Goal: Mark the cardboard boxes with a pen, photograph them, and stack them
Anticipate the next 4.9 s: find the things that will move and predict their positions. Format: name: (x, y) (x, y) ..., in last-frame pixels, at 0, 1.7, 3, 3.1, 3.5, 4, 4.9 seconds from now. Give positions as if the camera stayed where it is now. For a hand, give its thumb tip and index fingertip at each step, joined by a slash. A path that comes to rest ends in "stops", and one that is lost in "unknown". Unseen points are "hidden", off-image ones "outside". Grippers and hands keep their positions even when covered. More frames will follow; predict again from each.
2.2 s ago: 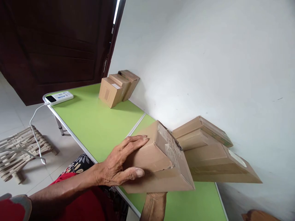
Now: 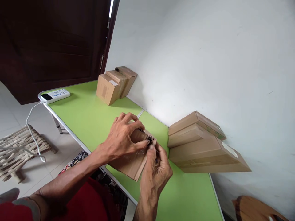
taped cardboard box with a torn corner: (134, 153) (131, 139) (133, 146) (133, 145) (133, 145) stops
black and clear pen: hidden hidden (186, 162) (185, 161) (195, 169) (162, 170) (135, 172)
left hand: (146, 141)/(144, 132) (140, 123)/(136, 120) (145, 129)/(142, 126) (145, 129)/(142, 126) (145, 128)/(141, 125) (142, 126)/(137, 124) (141, 126)/(137, 124)

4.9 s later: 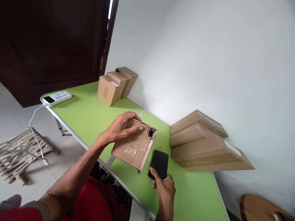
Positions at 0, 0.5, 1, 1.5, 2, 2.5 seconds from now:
black smartphone: (159, 165) (181, 173) (153, 156) (157, 161) (167, 162) (156, 155)
right hand: (151, 164)/(160, 172) (172, 183)/(166, 170) (142, 165)/(154, 153) (146, 166)/(160, 154) (161, 161)/(166, 160) (153, 155)/(156, 158)

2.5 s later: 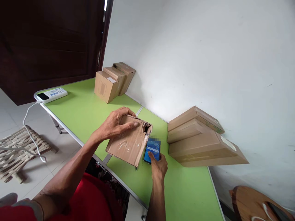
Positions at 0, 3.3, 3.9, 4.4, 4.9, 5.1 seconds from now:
taped cardboard box with a torn corner: (130, 141) (196, 165) stops
black smartphone: (153, 151) (147, 144) stops
flat cardboard box with a white label and round dark mark: (106, 87) hidden (123, 113) (133, 125) (131, 129) (132, 133)
right hand: (150, 151)/(153, 154) (125, 124)/(127, 123) (137, 119)/(133, 118) (155, 128)/(146, 121) unknown

